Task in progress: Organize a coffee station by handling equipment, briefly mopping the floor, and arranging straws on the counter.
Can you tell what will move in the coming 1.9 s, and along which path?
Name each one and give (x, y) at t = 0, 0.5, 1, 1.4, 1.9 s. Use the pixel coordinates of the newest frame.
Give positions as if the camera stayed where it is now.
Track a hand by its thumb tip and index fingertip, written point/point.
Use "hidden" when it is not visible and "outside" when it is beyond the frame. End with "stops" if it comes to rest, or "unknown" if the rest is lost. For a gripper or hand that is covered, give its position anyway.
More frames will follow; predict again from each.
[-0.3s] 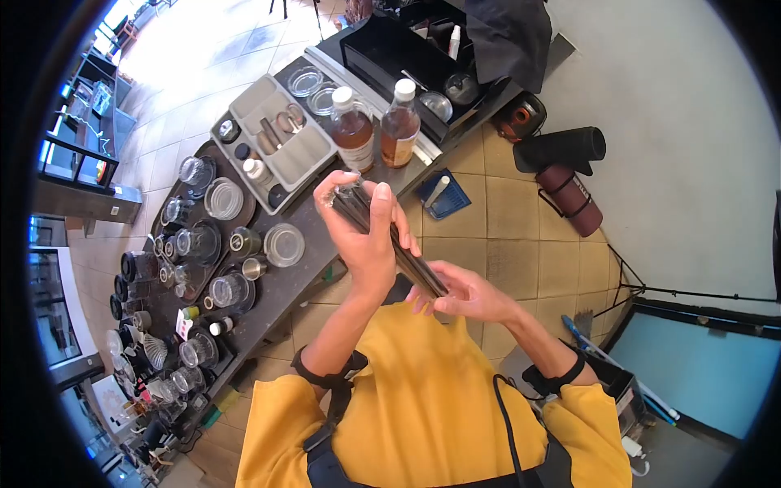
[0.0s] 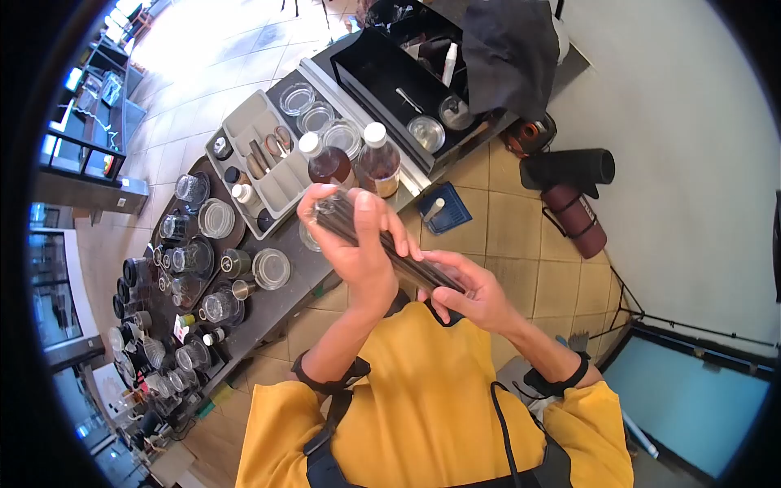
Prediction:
bundle of black straws: (390, 246) (467, 174) (407, 77) outside (391, 10)
left hand: (364, 196)/(334, 180) (412, 142)/(381, 137) (321, 107)/(279, 103) (288, 130)/(281, 118) (302, 144)/(300, 132)
right hand: (436, 294)/(421, 254) (511, 195)/(490, 171) (485, 80)/(461, 64) outside (393, 5)/(388, 7)

